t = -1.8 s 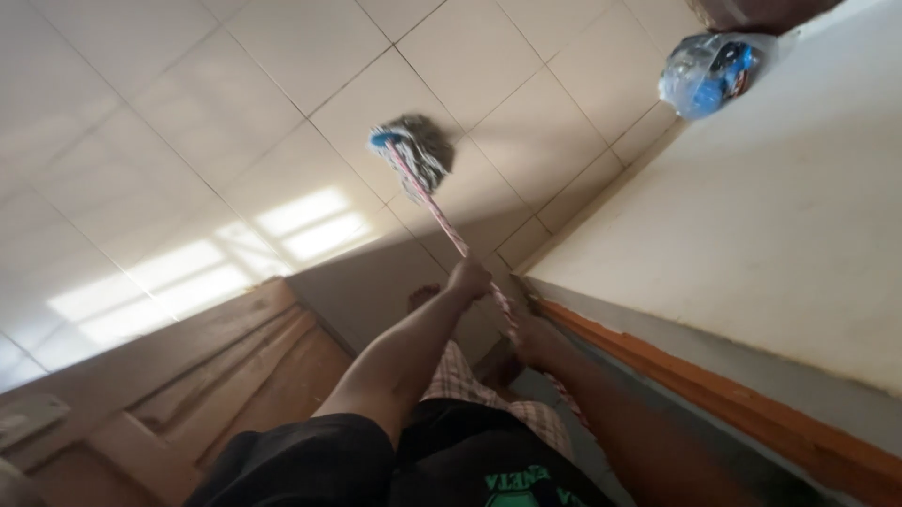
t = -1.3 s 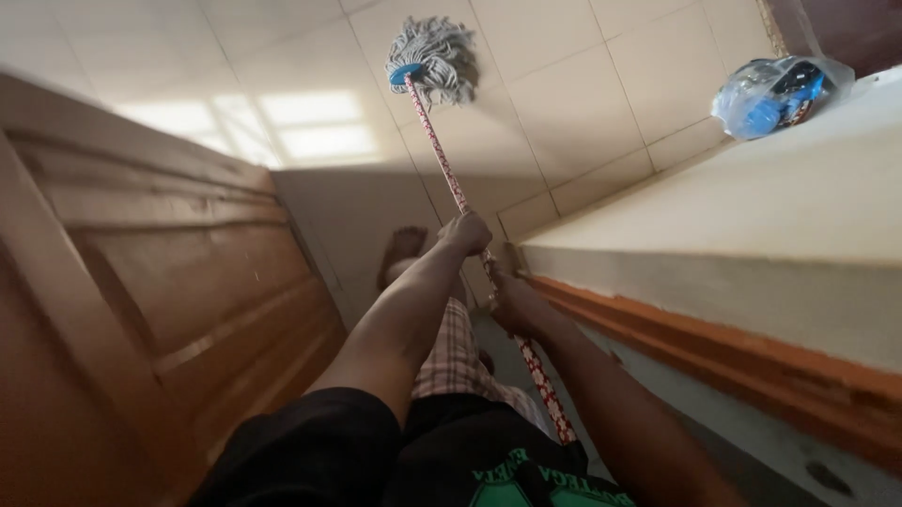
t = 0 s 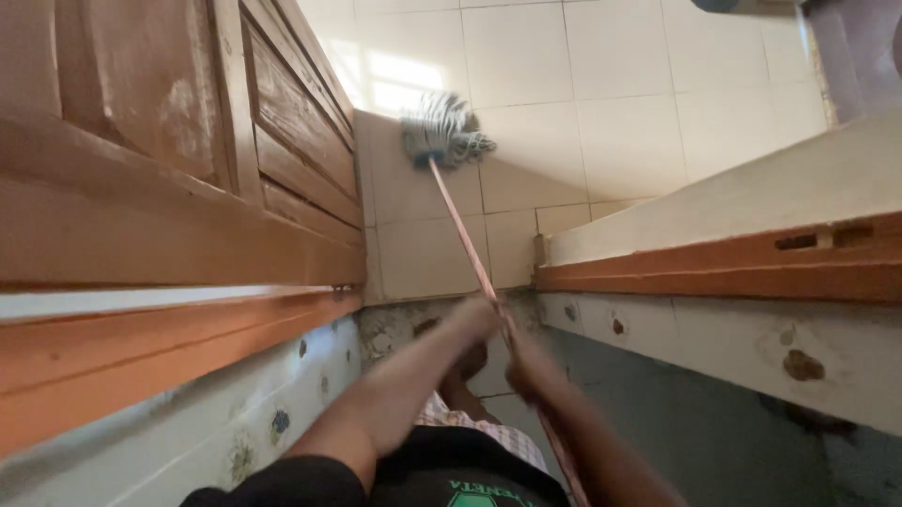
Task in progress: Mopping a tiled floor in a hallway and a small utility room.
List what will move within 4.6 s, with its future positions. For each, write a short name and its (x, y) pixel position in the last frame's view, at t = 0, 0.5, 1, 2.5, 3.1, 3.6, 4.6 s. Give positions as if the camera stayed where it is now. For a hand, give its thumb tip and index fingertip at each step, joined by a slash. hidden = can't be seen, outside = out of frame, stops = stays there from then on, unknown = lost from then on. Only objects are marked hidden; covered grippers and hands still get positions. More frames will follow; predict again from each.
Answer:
string mop with red patterned handle: (471, 253) (485, 286) (427, 176) (439, 316) (528, 399) (519, 298) (553, 349)
left hand: (503, 321)/(496, 318) (560, 425)/(549, 424) (455, 234)/(436, 212) (485, 369)/(484, 361) (579, 489)/(576, 479) (543, 338)/(535, 342) (569, 424)/(565, 386)
right hand: (515, 366)/(508, 317) (561, 492)/(560, 439) (449, 277)/(452, 250) (484, 423)/(470, 392) outside (539, 396)/(531, 382) (572, 482)/(570, 451)

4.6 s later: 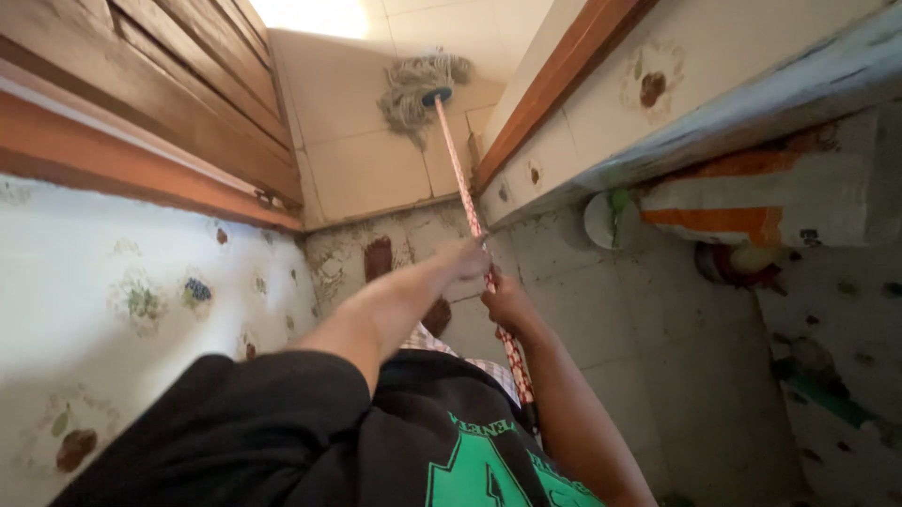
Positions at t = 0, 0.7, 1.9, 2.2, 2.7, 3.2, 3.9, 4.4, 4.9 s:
string mop with red patterned handle: (462, 186) (477, 275) (382, 242) (394, 258) (486, 251) (467, 202) (387, 166) (382, 104) outside
left hand: (490, 261)/(486, 233) (541, 381)/(519, 374) (463, 304)/(460, 303) (487, 341)/(484, 337) (552, 356)/(539, 355) (516, 289)/(513, 289) (447, 275)/(465, 268) (469, 188)/(486, 182) (463, 53)/(473, 26)
right hand: (488, 295)/(488, 275) (532, 429)/(535, 409) (476, 346)/(468, 319) (507, 355)/(506, 368) (536, 423)/(538, 396) (522, 333)/(516, 303) (454, 294)/(453, 277) (566, 162)/(511, 155) outside

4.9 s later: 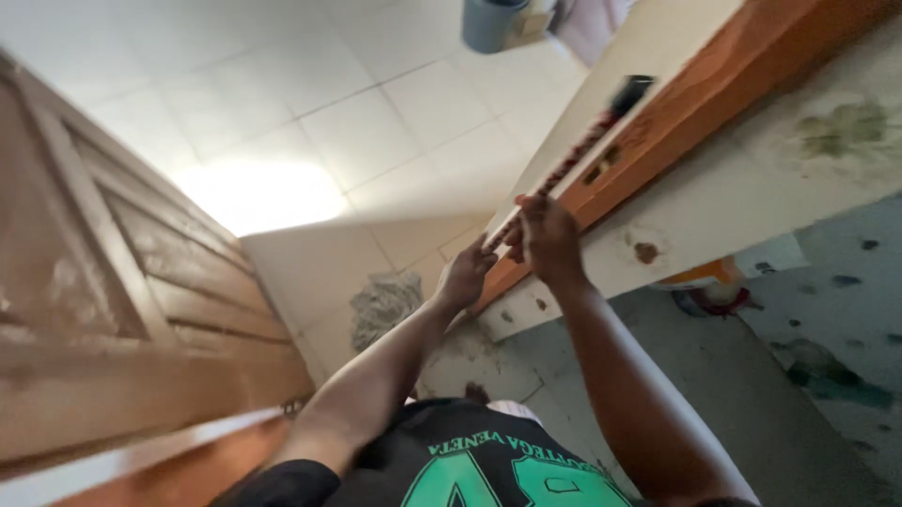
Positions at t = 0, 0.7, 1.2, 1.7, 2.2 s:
string mop with red patterned handle: (496, 239) (534, 257) stops
left hand: (495, 257)/(491, 232) (503, 247)/(482, 228) (425, 281)/(427, 282) (466, 315)/(432, 284) (494, 364)/(451, 293)
right hand: (529, 196)/(517, 203) (540, 219)/(545, 210) (517, 287)/(507, 282) (534, 300)/(532, 251) (534, 341)/(538, 270)

